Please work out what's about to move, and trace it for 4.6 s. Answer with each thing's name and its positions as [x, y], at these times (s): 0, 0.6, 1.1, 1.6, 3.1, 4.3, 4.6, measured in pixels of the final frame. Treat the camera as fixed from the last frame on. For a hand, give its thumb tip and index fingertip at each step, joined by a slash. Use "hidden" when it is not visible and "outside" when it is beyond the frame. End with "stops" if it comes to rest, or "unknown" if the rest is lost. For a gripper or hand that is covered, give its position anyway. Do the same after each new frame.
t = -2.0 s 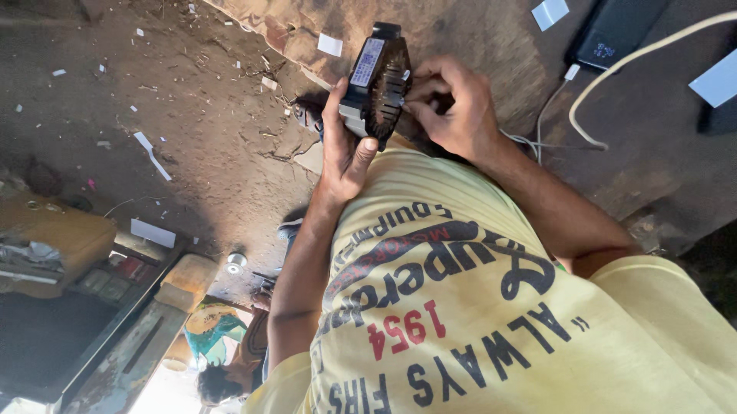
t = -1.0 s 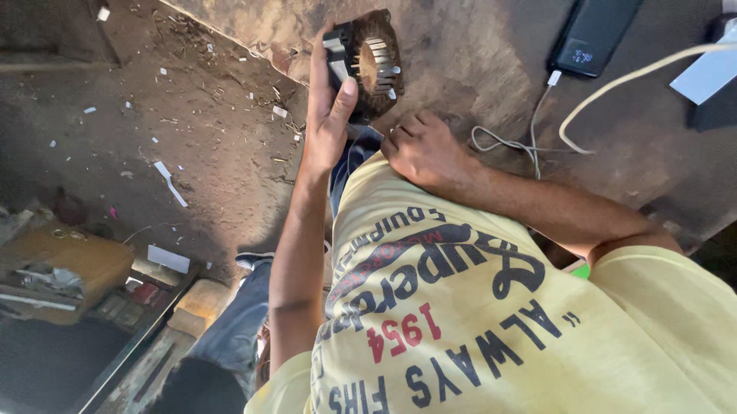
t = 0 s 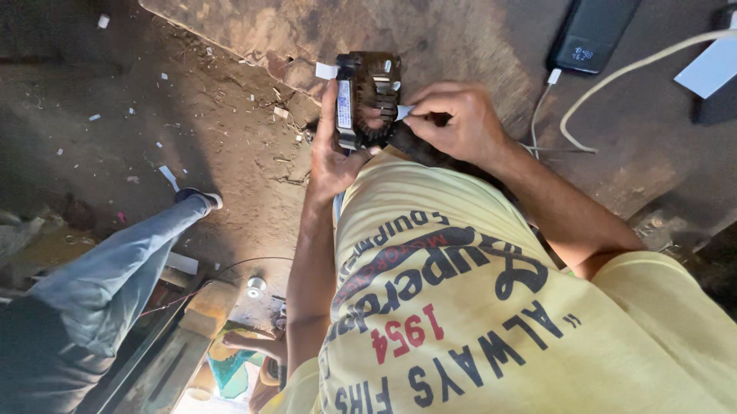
black slotted motor stator with label: [368, 99] [368, 98] [368, 101] [372, 104] [430, 79] [362, 78] [354, 90]
small white insulation paper piece: [404, 112] [397, 107] [396, 113] [396, 114] hidden [438, 52] [411, 92]
left hand: [381, 148]/[330, 80] [374, 147]/[329, 82] [372, 149]/[330, 85] [366, 153]/[338, 88] [416, 138]/[375, 64] [372, 117]/[341, 40] [343, 119]/[321, 54]
right hand: [413, 123]/[413, 112] [407, 108]/[410, 106] [410, 116]/[409, 100] [405, 115]/[405, 90] [445, 115]/[444, 71] [442, 49]/[442, 34] [412, 109]/[411, 94]

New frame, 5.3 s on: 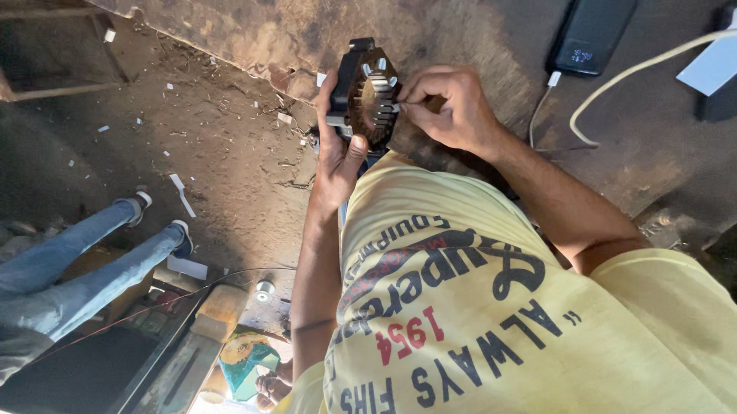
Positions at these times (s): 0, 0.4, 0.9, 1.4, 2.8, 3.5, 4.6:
black slotted motor stator with label: [364, 98] [359, 94] [366, 94] [361, 86] [351, 67] [344, 63] [354, 67]
small white insulation paper piece: [396, 108] [393, 103] [394, 106] hidden [382, 88] [376, 79] hidden
left hand: [365, 133]/[331, 76] [362, 134]/[326, 77] [372, 141]/[335, 80] [359, 118]/[333, 56] [332, 65]/[333, 26] [315, 52]/[317, 24] [348, 66]/[325, 24]
right hand: [407, 106]/[410, 106] [405, 115]/[406, 100] [404, 108]/[412, 78] [401, 114]/[395, 99] [388, 90]/[388, 70] [381, 80]/[383, 56] [386, 87]/[387, 65]

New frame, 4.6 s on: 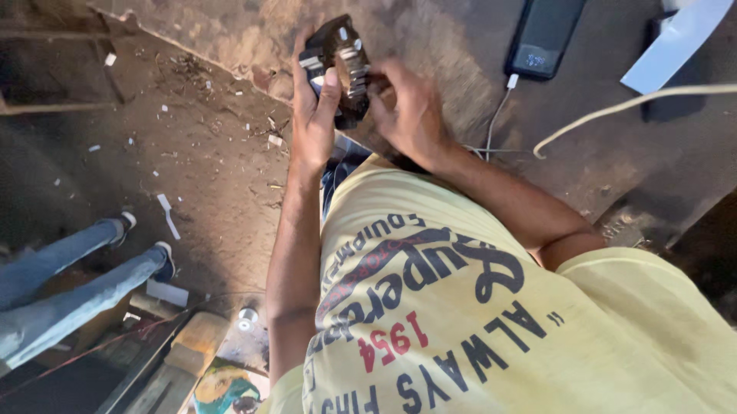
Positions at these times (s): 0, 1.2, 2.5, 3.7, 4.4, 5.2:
black slotted motor stator with label: [337, 71] [361, 61] [398, 55] stops
small white insulation paper piece: hidden hidden [366, 141] [339, 121] [343, 125] [351, 125]
long white insulation paper strip: hidden outside [526, 180] [434, 192] [415, 188] [418, 196]
left hand: [331, 69]/[308, 28] [350, 100]/[354, 92] [355, 140]/[346, 130] [343, 131]/[328, 119] [340, 142]/[331, 128] [347, 146]/[334, 135]
right hand: [370, 92]/[370, 69] [384, 101]/[392, 68] [433, 163]/[437, 140] [386, 179]/[398, 165] [373, 120]/[378, 101] [370, 120]/[379, 110]

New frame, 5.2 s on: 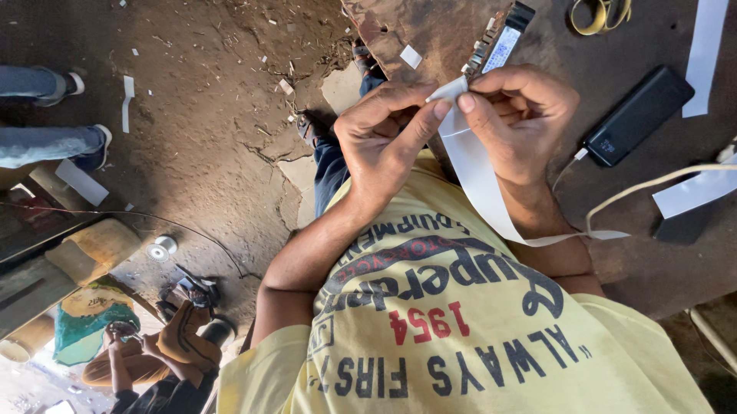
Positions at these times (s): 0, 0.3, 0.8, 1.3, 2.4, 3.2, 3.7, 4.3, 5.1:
small white insulation paper piece: [449, 92] [452, 93] [450, 95] [385, 37] hidden hidden hidden hidden hidden
long white insulation paper strip: [481, 184] [482, 186] [480, 186] [491, 186] [618, 84] [578, 64] [454, 155] [433, 141] [403, 147]
left hand: [437, 110]/[433, 93] [439, 110]/[434, 94] [437, 114]/[432, 98] [379, 43]/[376, 19] [475, 31]/[506, 11] [456, 13]/outside [350, 178]/[364, 150] [322, 126]/[310, 105] [379, 144]/[374, 127]
right hand: [466, 96]/[478, 90] [466, 96]/[479, 91] [464, 99]/[476, 94] [469, 161]/[471, 115] [618, 74]/[642, 54] [561, 69]/[573, 47] [493, 168]/[469, 177] [521, 154]/[504, 157] [414, 149]/[409, 127]

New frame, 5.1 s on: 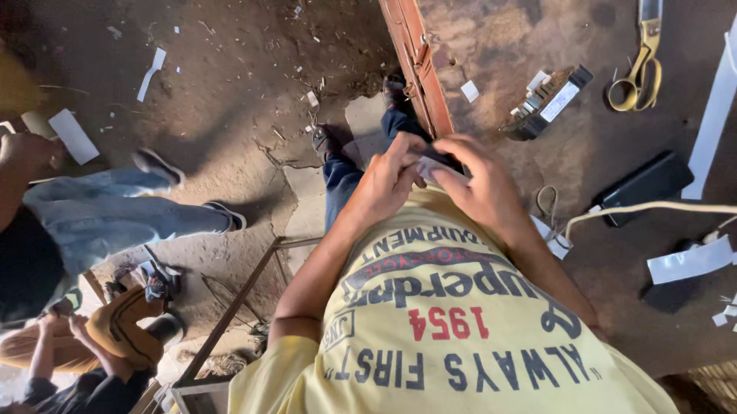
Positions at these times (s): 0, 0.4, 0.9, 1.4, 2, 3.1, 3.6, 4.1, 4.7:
long white insulation paper strip: [440, 173] [437, 195] [433, 199] [426, 197] [417, 194] [411, 204] stops
left hand: [418, 165]/[418, 149] [415, 183]/[414, 178] [411, 187]/[407, 180] [412, 193]/[410, 184] [407, 191]/[399, 182] [388, 199]/[390, 191] stops
right hand: [449, 176]/[449, 156] [432, 178]/[429, 176] [433, 182]/[429, 180] [432, 186]/[429, 181] [422, 187]/[420, 185] [414, 195]/[407, 196] stops

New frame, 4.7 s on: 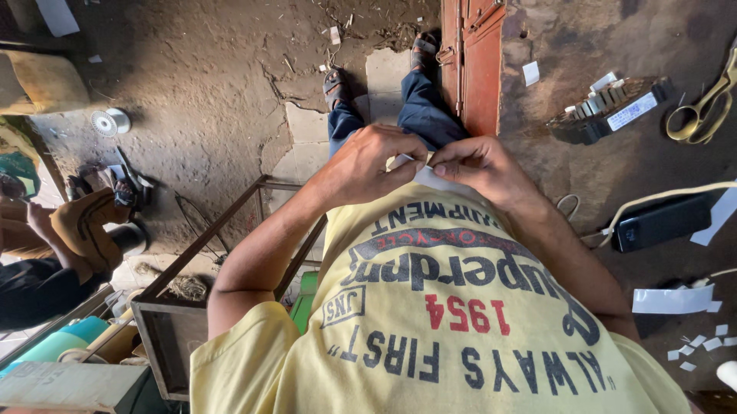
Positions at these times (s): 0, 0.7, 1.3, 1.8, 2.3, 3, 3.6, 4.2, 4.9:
left hand: [417, 168]/[420, 161] [416, 168]/[419, 160] [416, 168]/[422, 162] [416, 168]/[424, 161] [403, 180]/[415, 174] [408, 184]/[413, 180] [410, 189]/[417, 181] [406, 188]/[410, 182] [407, 192]/[416, 180]
right hand: [437, 172]/[432, 171] [437, 174]/[435, 171] [437, 175]/[433, 170] [439, 173]/[433, 170] [441, 170]/[435, 164] [452, 160]/[443, 153] [457, 163]/[448, 153] [456, 161]/[446, 152] [452, 168]/[445, 161]

